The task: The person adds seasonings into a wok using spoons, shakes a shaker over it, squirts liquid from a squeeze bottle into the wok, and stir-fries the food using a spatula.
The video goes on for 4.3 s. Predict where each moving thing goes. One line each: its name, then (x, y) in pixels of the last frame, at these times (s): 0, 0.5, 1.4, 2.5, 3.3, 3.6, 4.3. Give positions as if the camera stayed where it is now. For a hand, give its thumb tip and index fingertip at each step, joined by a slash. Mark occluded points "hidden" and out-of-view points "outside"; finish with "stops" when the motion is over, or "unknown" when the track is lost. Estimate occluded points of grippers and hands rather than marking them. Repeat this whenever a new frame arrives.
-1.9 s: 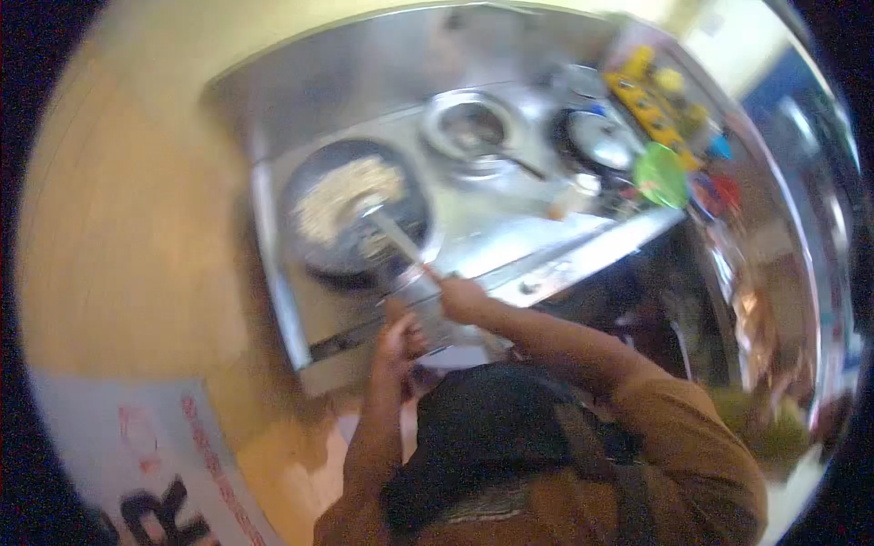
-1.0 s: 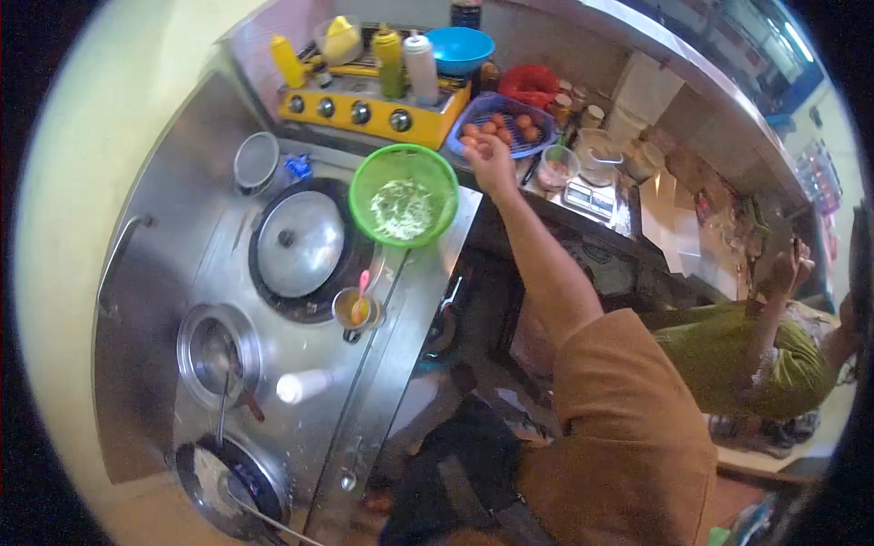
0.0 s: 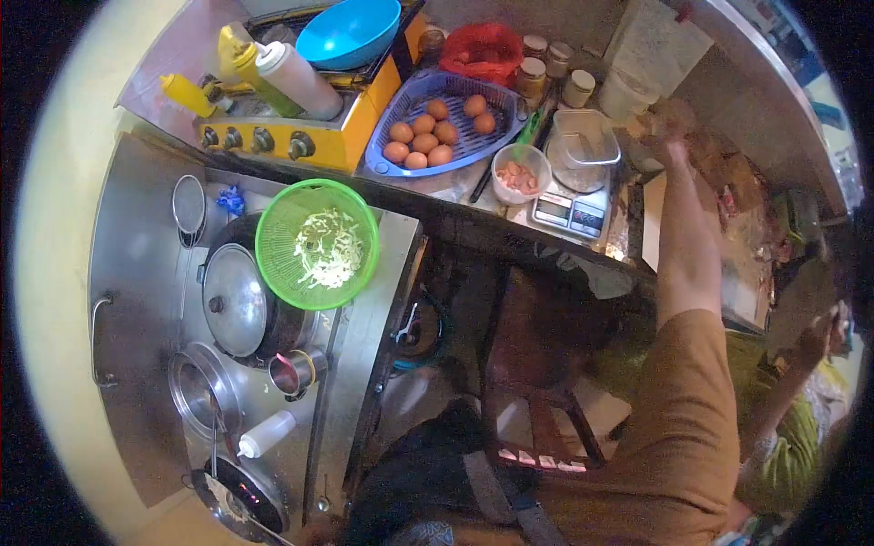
clear jar of white seasoning: (650, 141) (644, 226) (428, 378) (282, 512) outside stops
round jar lid: (661, 128) (672, 228) (637, 220) hidden hidden hidden hidden
left hand: (348, 519)/(350, 521) (443, 374)/(452, 340) (403, 338)/(455, 346) (256, 500)/(275, 474) outside stops
right hand: (645, 143)/(659, 120) (632, 248)/(666, 186) (626, 223)/(648, 193) (529, 221)/(524, 199) outside outside (218, 530)/(217, 527)

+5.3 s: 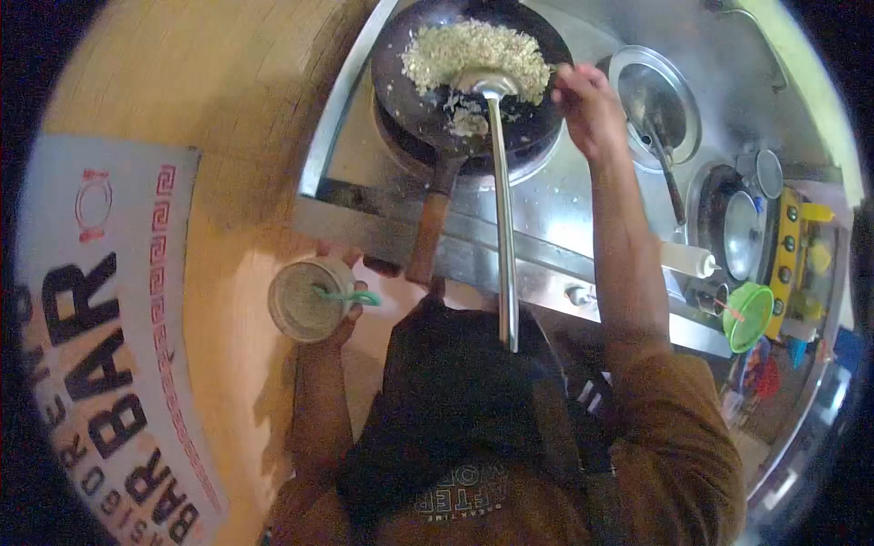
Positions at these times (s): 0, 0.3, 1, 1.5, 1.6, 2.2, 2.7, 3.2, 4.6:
clear jar of white seasoning: (310, 299) (370, 387) (481, 381) (505, 324) (510, 305) (490, 180) (407, 142) (383, 164) (382, 157)
teal plastic spoon: (348, 296) (385, 375) (551, 431) (567, 354) (579, 318) (573, 201) (539, 63) (435, 152) (455, 116)
left hand: (290, 281)/(326, 245) (352, 382)/(372, 332) (443, 376)/(466, 343) (444, 332)/(487, 289) (442, 310)/(488, 269) (421, 165)/(478, 148) (348, 140)/(399, 121) (321, 167)/(372, 140) (324, 157)/(372, 136)
right hand: (568, 68)/(573, 68) (651, 528)/(661, 499) (597, 415)/(586, 403) (612, 349)/(599, 338) (620, 314)/(608, 307) (622, 210)/(611, 201) (601, 86)/(587, 81) (527, 158)/(499, 143) (558, 147)/(531, 125)

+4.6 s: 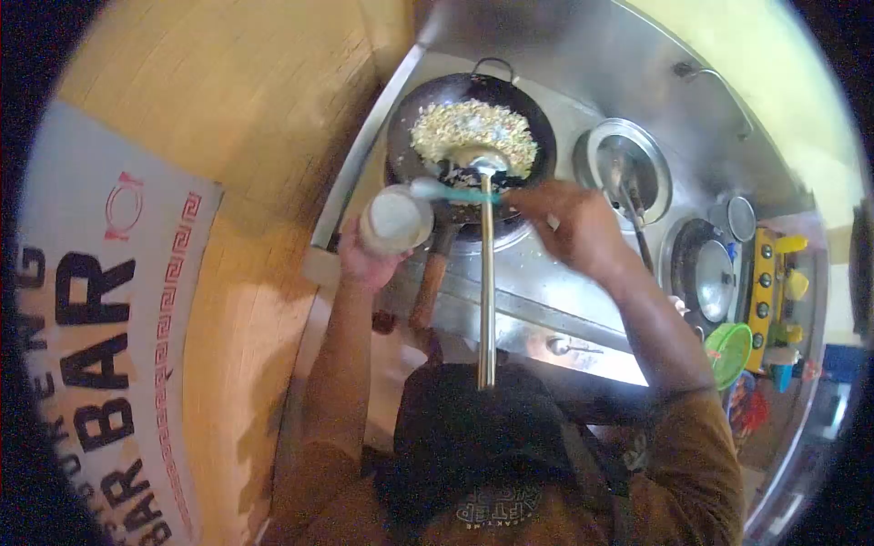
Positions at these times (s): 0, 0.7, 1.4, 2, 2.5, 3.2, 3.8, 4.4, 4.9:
clear jar of white seasoning: (396, 221) (419, 218) (375, 222) (418, 216) (422, 210) (354, 229) (682, 391) (685, 449) (703, 482)
round jar lid: hidden hidden hidden hidden hidden hidden (691, 493) (708, 473) (704, 496)
teal plastic spoon: (462, 194) (475, 236) (469, 90) (459, 231) (482, 225) (553, 189) (692, 401) (719, 481) (719, 481)
left hand: (348, 215)/(388, 202) (372, 203)/(414, 195) (329, 218)/(366, 203) (370, 198)/(409, 188) (379, 191)/(419, 183) (343, 229)/(372, 204) (703, 384)/(694, 385) (704, 439)/(693, 451) (714, 474)/(709, 476)
right hand: (535, 217)/(516, 202) (515, 247)/(505, 242) (518, 116)/(504, 103) (503, 237)/(493, 232) (521, 237)/(511, 231) (552, 235)/(549, 228) (686, 491)/(687, 494) (701, 479)/(717, 470) (706, 490)/(713, 493)

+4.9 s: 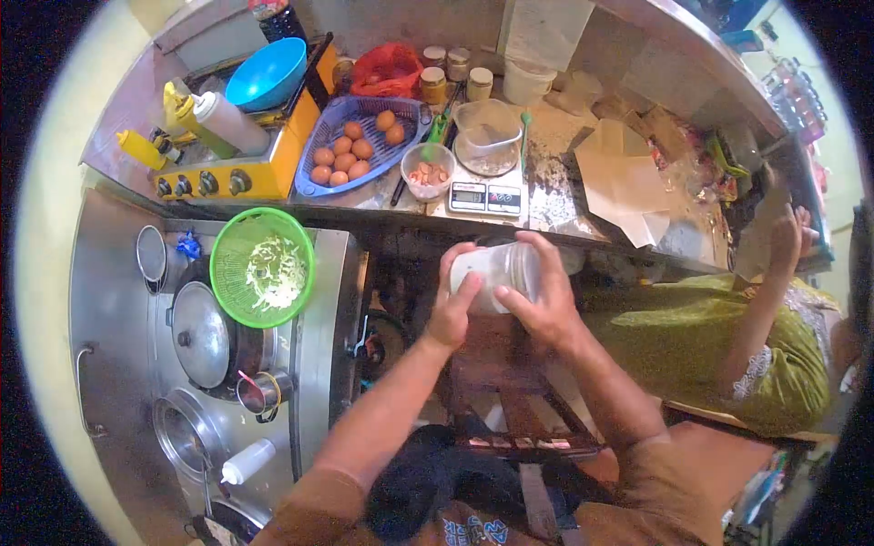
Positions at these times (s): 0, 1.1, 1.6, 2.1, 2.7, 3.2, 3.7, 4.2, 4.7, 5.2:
clear jar of white seasoning: (489, 278) (562, 225) (558, 155) (544, 143) stops
round jar lid: (526, 273) (596, 209) (582, 154) (571, 154) (571, 154) (571, 154) (571, 154) (571, 154) hidden hidden
square tub of orange paste: hidden hidden hidden hidden (629, 533) outside outside outside outside outside
left hand: (459, 269)/(479, 248) (572, 230)/(550, 201) (559, 378)/(558, 325) outside/(447, 540) (456, 543)/(459, 523) outside outside outside/(378, 544) outside outside
right hand: (502, 293)/(525, 234) (596, 196)/(588, 177) (548, 165)/(572, 139) (544, 515)/(548, 502) (630, 543)/(626, 545) outside outside outside outside outside

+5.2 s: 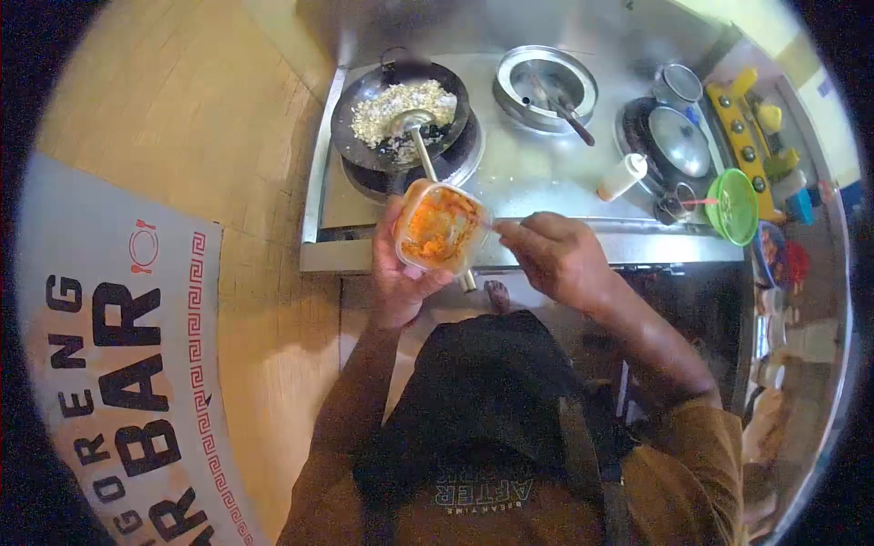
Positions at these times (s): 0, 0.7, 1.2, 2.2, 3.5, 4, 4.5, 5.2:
square tub of orange paste: (440, 228) (425, 141) (332, 190) (325, 228) (327, 325) (331, 293) (322, 298) (344, 293)
purple plastic spoon: (485, 225) (452, 160) (461, 98) (455, 108) (450, 101) (458, 114) (456, 110) (427, 110)
left hand: (450, 277)/(400, 204) (442, 167)/(396, 136) (346, 195)/(318, 193) (337, 242)/(305, 238) (336, 341)/(309, 329) (343, 311)/(317, 300) (332, 314)/(302, 300) (352, 310)/(339, 295)
right hand: (519, 251)/(502, 227) (476, 159)/(467, 165) (480, 96)/(480, 101) (466, 105)/(466, 105) (459, 96)/(463, 97) (469, 108)/(473, 106) (464, 107)/(465, 108) (453, 100)/(450, 107)

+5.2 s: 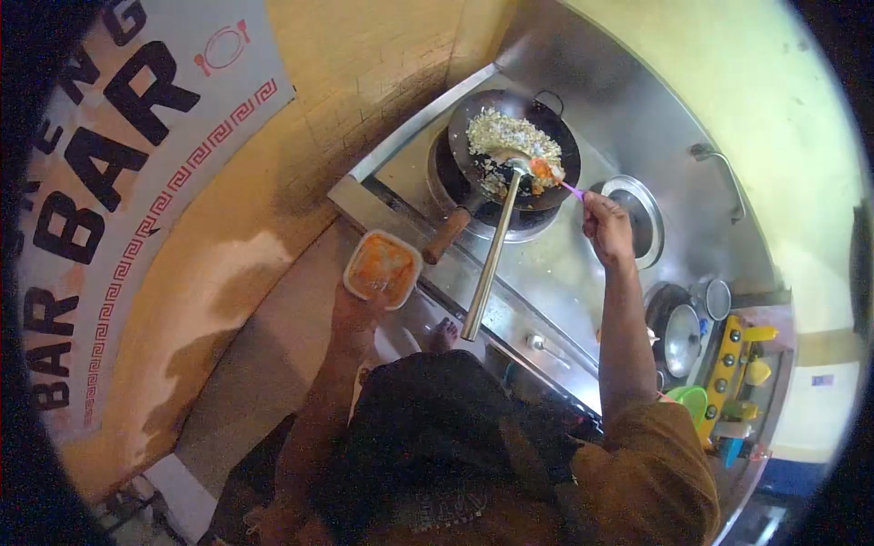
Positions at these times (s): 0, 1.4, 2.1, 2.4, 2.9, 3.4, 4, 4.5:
long metal spatula: (497, 242) (497, 242) (497, 242) (506, 238) (522, 233) (558, 215) (591, 194) (523, 170)
square tub of orange paste: (382, 269) (339, 287) (241, 476) (247, 500) hidden hidden hidden hidden
purple plastic spoon: (564, 184) (572, 162) (231, 471) hidden hidden hidden hidden hidden
left hand: (383, 293)/(371, 264) (348, 307)/(342, 286) (247, 480)/(246, 470) (228, 486)/(227, 480) (240, 455)/(242, 447) (448, 219)/(450, 230) (480, 245)/(475, 245) (473, 241)/(469, 242)
right hand: (588, 197)/(581, 198) (595, 182)/(590, 187) (272, 393)/(248, 365) (463, 270)/(471, 237) (520, 272)/(534, 243) (582, 270)/(577, 233) (639, 250)/(622, 217) (526, 223)/(538, 196)

